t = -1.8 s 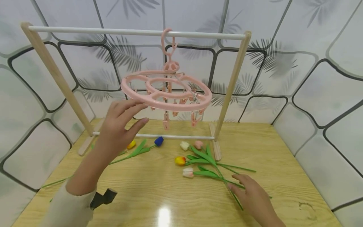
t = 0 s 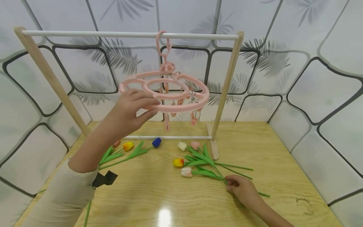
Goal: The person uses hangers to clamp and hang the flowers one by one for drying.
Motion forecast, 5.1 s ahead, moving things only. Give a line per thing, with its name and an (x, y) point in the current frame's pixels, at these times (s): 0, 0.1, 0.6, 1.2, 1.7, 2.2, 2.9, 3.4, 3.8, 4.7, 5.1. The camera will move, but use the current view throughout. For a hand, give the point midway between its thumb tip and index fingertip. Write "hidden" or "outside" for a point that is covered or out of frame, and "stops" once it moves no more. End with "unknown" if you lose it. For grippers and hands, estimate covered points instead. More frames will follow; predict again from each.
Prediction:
pale pink tulip: (215, 166) (215, 166) (214, 164) (205, 162) (193, 164) (190, 165) (190, 171) (190, 170) (187, 165) (186, 157) (189, 156)
left hand: (158, 109) (158, 109) (157, 107) (152, 112) (170, 151) (186, 165) (191, 171) (192, 173) (189, 168) (190, 153) (192, 150)
right hand: (225, 184) (226, 184) (225, 179) (216, 177) (205, 176) (202, 174) (201, 176) (202, 174) (213, 153) (200, 157) (192, 156)

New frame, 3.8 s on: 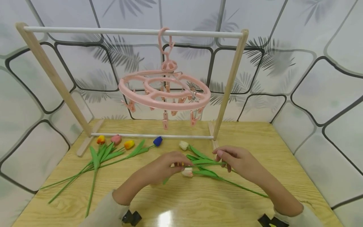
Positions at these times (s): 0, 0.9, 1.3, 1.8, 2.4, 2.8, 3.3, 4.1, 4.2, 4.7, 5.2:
pale pink tulip: (188, 165) (188, 157) (191, 156) (193, 157) (198, 158) (198, 158) (195, 155) (192, 149) (192, 146) (191, 136) (190, 134)
left hand: (190, 168) (191, 153) (193, 150) (196, 149) (179, 141) (157, 127) (165, 121) (172, 124) (173, 124) (177, 124) (177, 123)
right hand: (215, 153) (202, 157) (193, 156) (194, 155) (199, 151) (199, 150) (196, 149) (193, 141) (193, 139) (193, 129) (192, 126)

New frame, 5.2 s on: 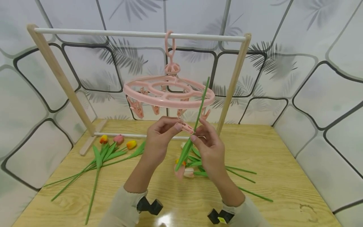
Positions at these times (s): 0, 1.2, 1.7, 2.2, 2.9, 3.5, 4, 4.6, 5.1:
pale pink tulip: (192, 135) (193, 134) (192, 134) (188, 132) (184, 130) stops
white tulip with pink tinge: (206, 175) (206, 175) (206, 175) (206, 175) (206, 175) (206, 175) (206, 175) (206, 175) (222, 184)
left hand: (180, 124) (181, 126) (181, 124) (179, 124) (169, 124) (157, 111) (158, 108) (162, 109) (163, 111)
right hand: (195, 128) (195, 129) (194, 129) (195, 133) (206, 143) (221, 161) (225, 170) (224, 176) (222, 179)

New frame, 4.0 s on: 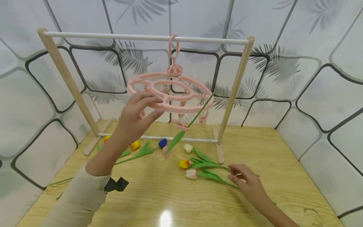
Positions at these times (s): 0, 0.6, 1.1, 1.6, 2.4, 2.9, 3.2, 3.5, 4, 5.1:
white tulip with pink tinge: (224, 182) (224, 182) (225, 183) (225, 182) (227, 178) (225, 169) (218, 169) (212, 168) (207, 169) (205, 162)
left hand: (163, 108) (166, 109) (167, 111) (167, 111) (166, 113) (172, 129) (191, 154) (202, 166) (207, 172) (203, 163)
right hand: (228, 171) (227, 177) (225, 181) (226, 183) (229, 180) (228, 170) (220, 170) (215, 170) (209, 171) (210, 165)

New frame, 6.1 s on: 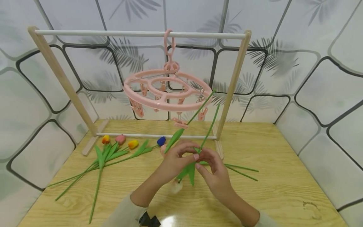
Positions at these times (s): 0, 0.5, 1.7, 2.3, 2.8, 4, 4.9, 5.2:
left hand: (200, 152) (199, 151) (201, 154) (199, 154) (178, 142) (179, 111) (153, 109) (148, 108)
right hand: (199, 157) (198, 156) (203, 146) stops

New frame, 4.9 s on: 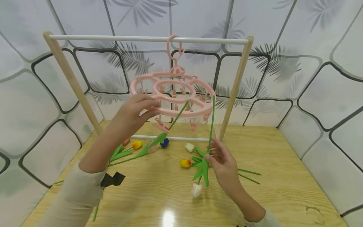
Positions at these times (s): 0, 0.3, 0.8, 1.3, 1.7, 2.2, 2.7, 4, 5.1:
left hand: (160, 111) (154, 110) (146, 108) (145, 107) (150, 111) (186, 126) (183, 118) (160, 116) (175, 131)

